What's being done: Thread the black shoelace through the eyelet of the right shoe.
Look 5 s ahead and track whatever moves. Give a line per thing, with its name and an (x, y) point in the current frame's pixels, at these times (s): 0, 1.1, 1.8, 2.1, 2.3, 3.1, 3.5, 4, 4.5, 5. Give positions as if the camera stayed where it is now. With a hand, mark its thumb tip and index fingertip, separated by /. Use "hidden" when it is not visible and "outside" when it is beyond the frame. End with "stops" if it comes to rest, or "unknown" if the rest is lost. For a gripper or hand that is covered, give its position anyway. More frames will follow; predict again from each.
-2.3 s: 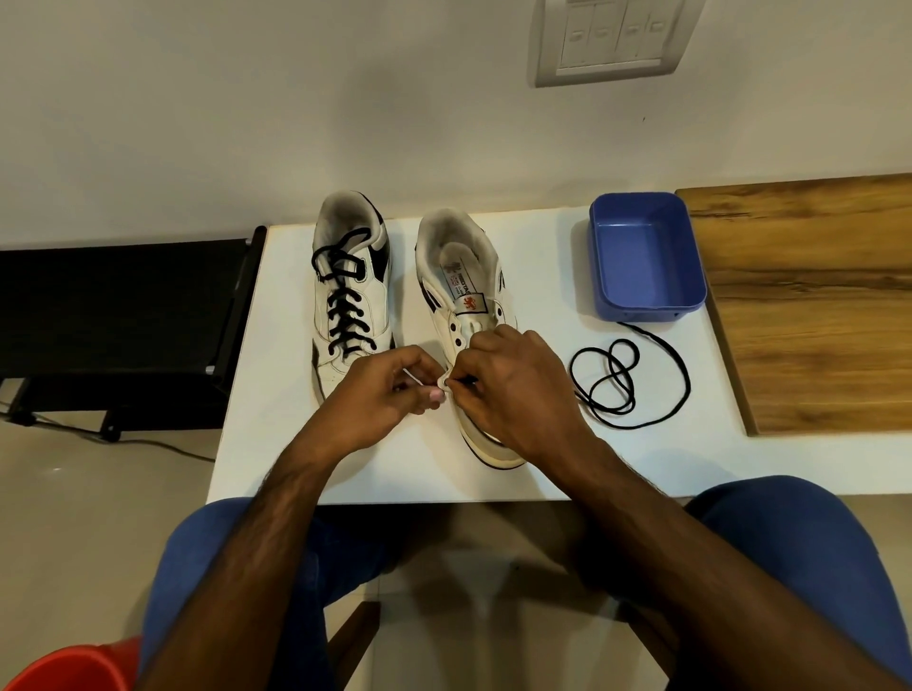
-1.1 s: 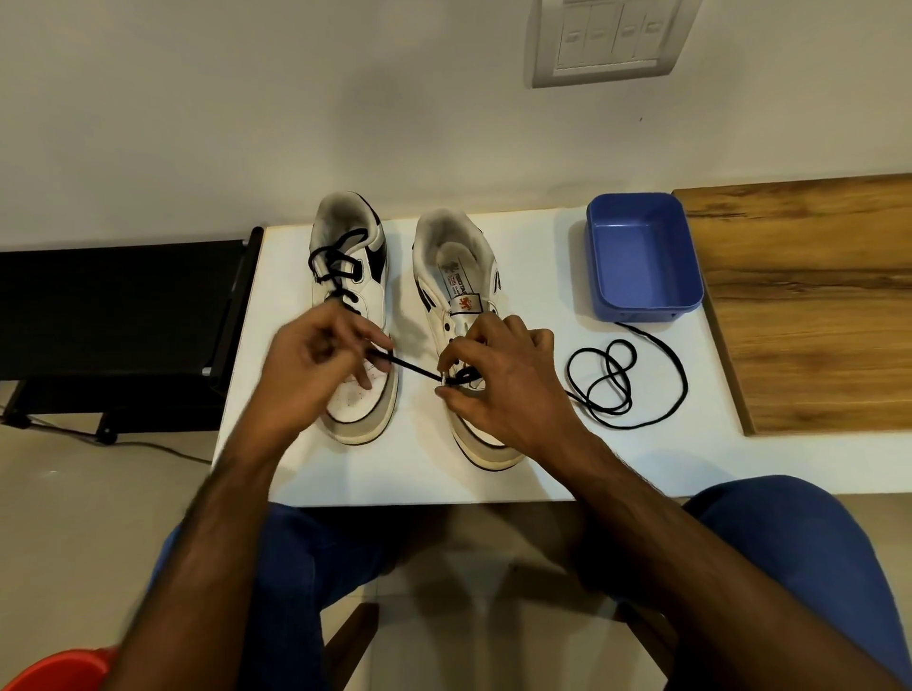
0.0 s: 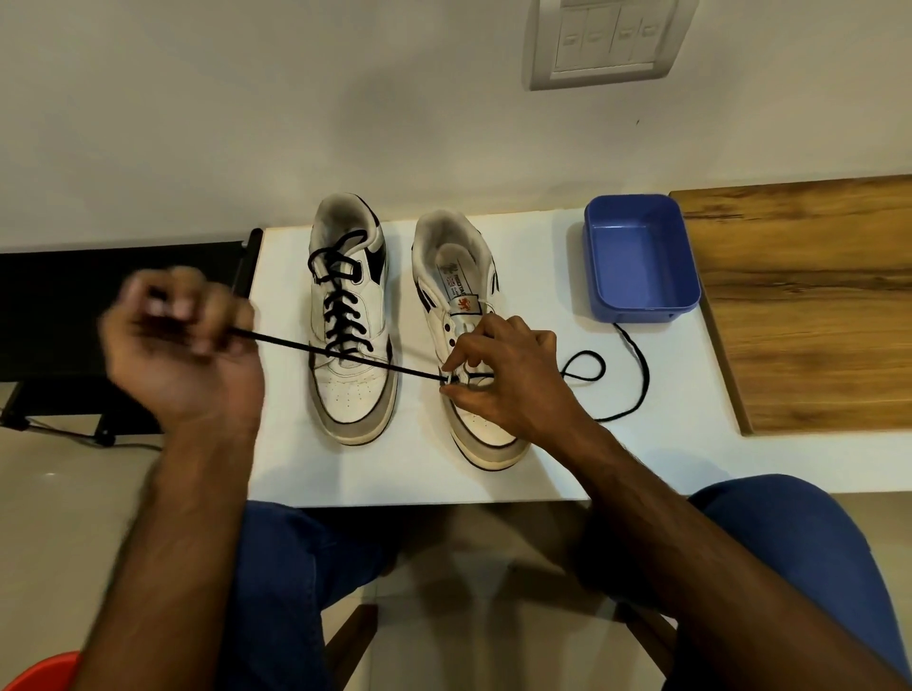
black shoelace: (420, 373) (420, 377) (482, 375) (434, 370) (443, 371) (553, 453) (536, 367) (491, 349) (436, 365) (427, 427)
left hand: (146, 289)/(152, 315) (263, 300)/(263, 323) (448, 386)/(436, 385) (326, 334)/(313, 356) (399, 354)/(385, 349) (504, 384)/(501, 373) (487, 376)/(489, 374) (503, 364)/(514, 314) (405, 329)/(408, 300) (465, 355)/(479, 329)
right hand: (441, 389)/(447, 368) (451, 394)/(445, 368) (457, 393)/(454, 367) (459, 394)/(454, 370) (515, 351)/(499, 345) (520, 434)/(528, 408) (569, 348)/(577, 382) (507, 333)/(508, 369) (524, 331)/(503, 334) (500, 346)/(494, 339)

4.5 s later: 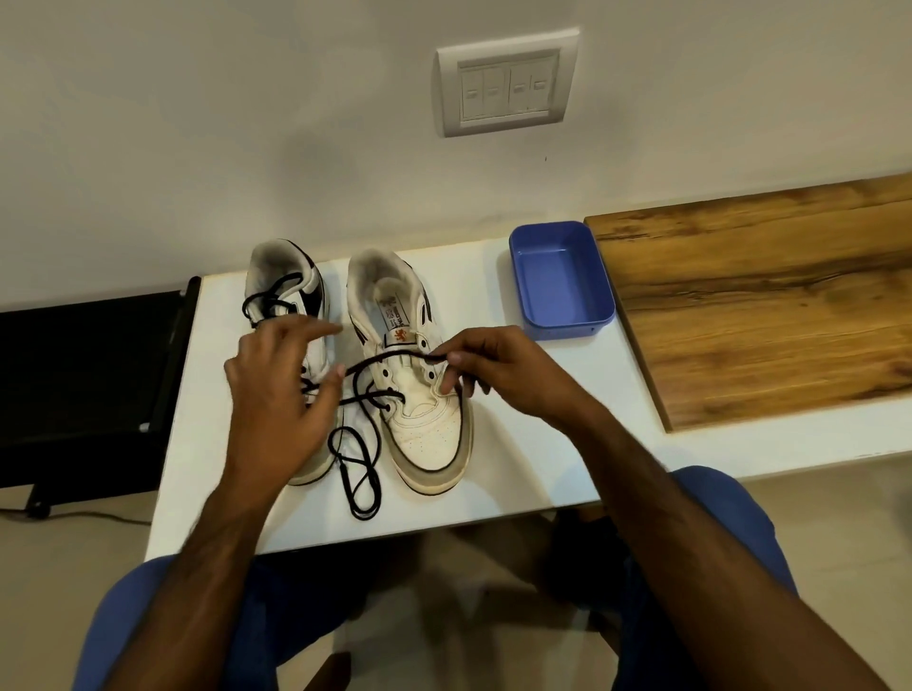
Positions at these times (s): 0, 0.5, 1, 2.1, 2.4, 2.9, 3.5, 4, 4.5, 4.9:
black shoelace: (373, 396) (369, 457) (366, 472) (322, 421) (322, 420) (328, 421) (329, 421) (328, 423) (417, 395) (450, 385)
left hand: (339, 365)/(340, 337) (400, 384)/(411, 358) (396, 376)/(390, 375) (427, 391)/(427, 381) (425, 389)/(430, 380) (418, 394)/(426, 381) (429, 387)/(431, 387) (431, 389)/(431, 390) (451, 419)/(418, 347) (450, 421)/(425, 337)
right hand: (454, 357)/(436, 361) (433, 372)/(427, 366) (431, 346)/(456, 353) (428, 388)/(444, 367) (451, 382)/(453, 371) (453, 388)/(455, 375) (442, 394)/(456, 384) (447, 390)/(450, 381) (469, 358)/(469, 363) (468, 357)/(471, 356)

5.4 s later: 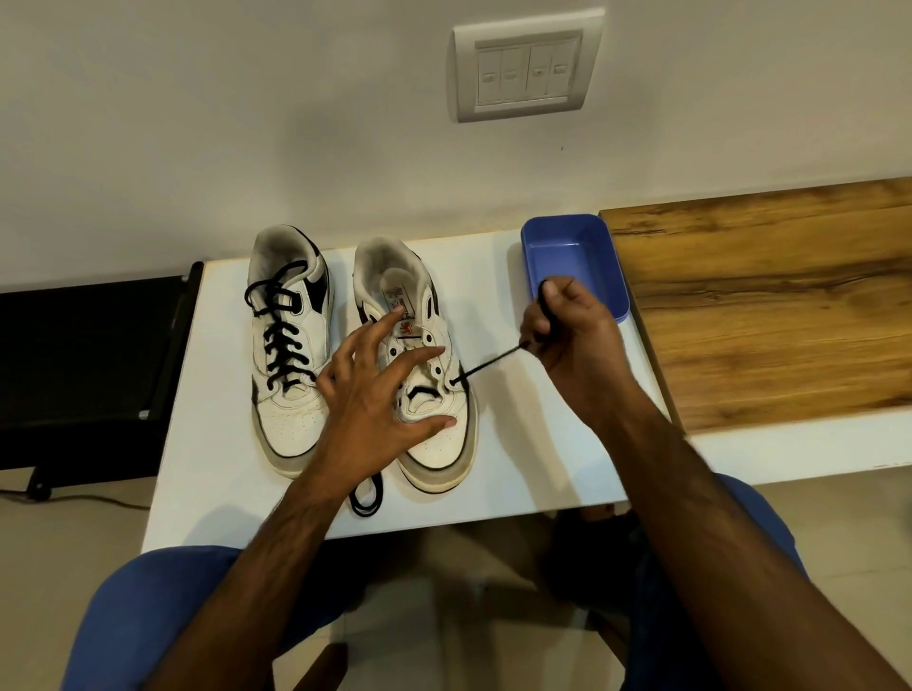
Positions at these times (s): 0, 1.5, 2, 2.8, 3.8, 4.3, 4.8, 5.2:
black shoelace: (470, 372) (459, 370) (468, 347) (457, 366) (490, 424) (640, 381) hidden hidden
left hand: (453, 425)/(438, 352) (456, 422)/(435, 355) (453, 424)/(438, 353) (365, 365)/(369, 332) (318, 297)/(343, 311) outside unknown
right hand: (536, 290)/(532, 298) (454, 377)/(445, 352) (477, 324)/(479, 320) (474, 359)/(483, 357) (522, 227)/(510, 246) unknown

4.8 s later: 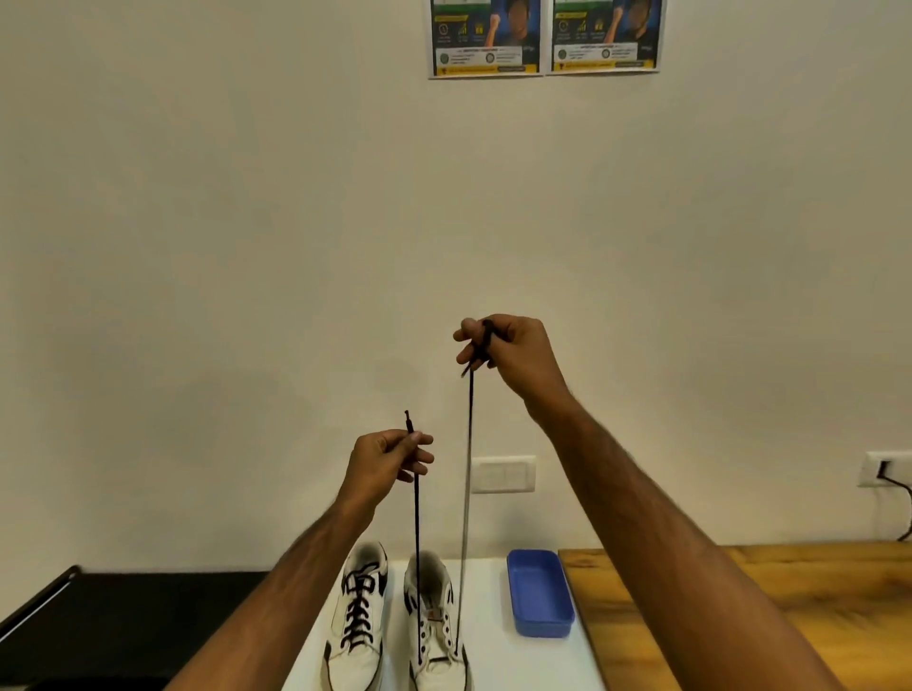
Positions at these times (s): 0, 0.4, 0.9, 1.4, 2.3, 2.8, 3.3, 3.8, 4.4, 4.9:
black shoelace: (466, 520) (462, 492) (463, 636) (438, 661) (434, 650) (431, 638) (397, 534) (435, 642) (406, 657) (406, 654)
left hand: (414, 435)/(428, 440) (411, 421)/(424, 427) (369, 516)/(375, 500) (410, 673)/(403, 662) (371, 583)/(375, 600) (357, 519)/(378, 515) (400, 379)/(416, 373) (422, 486)/(433, 487) (233, 513)/(243, 514) (313, 570)/(320, 571)
right hand: (467, 328)/(459, 337) (464, 267)/(446, 295) (507, 435)/(499, 430) (449, 664)/(465, 644) (416, 669)/(453, 643) (457, 555)/(437, 552) (457, 371)/(439, 368) (476, 532)/(462, 539) outside outside

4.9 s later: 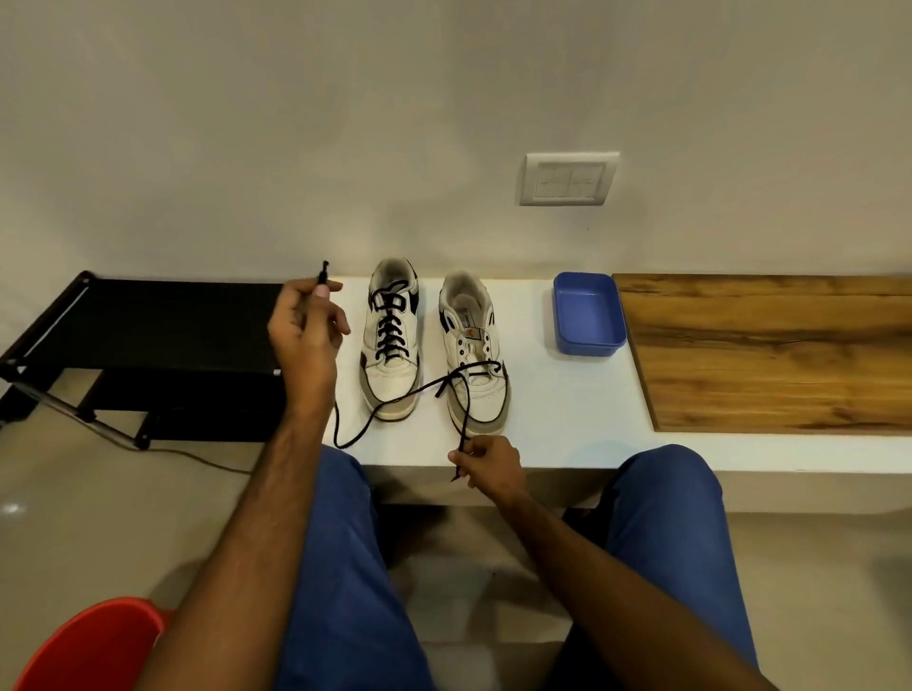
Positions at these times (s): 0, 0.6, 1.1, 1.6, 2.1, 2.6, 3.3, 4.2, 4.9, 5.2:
black shoelace: (449, 376) (481, 394) (489, 409) (498, 385) (504, 366) (487, 372) (503, 367) (548, 228) (530, 194) (546, 183)
left hand: (325, 292)/(334, 293) (353, 128)/(375, 128) outside (474, 199)/(492, 202) (491, 383)/(492, 357) (502, 376)/(493, 358) (471, 248)/(493, 244) outside outside outside
right hand: (448, 454)/(460, 465) (528, 185)/(503, 190) (556, 45)/(552, 55) (595, 153)/(577, 121) (519, 365)/(518, 362) (504, 367)/(509, 369) (541, 222)/(527, 238) outside outside outside

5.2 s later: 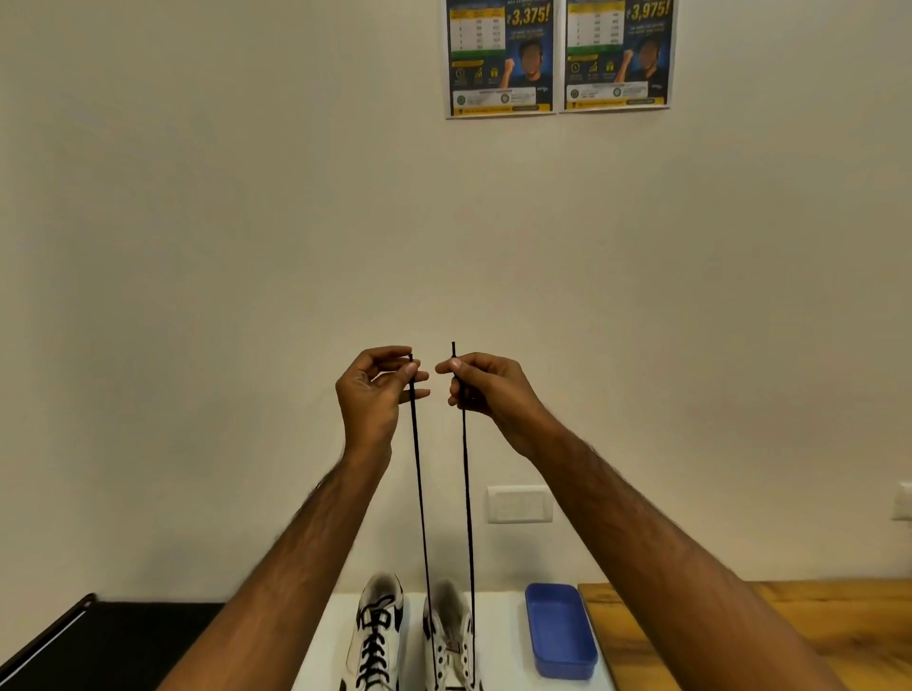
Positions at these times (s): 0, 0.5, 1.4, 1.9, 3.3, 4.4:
black shoelace: (469, 534) (456, 690) outside outside (459, 688) (463, 679)
left hand: (414, 375)/(408, 361) (413, 506)/(426, 504) outside (417, 654)/(436, 641) (464, 686)/(459, 678) (464, 690)/(458, 674)
right hand: (455, 365)/(441, 372) (510, 500)/(499, 496) outside/(471, 680) (484, 678)/(495, 650) (467, 680)/(471, 679) (493, 659)/(492, 662)

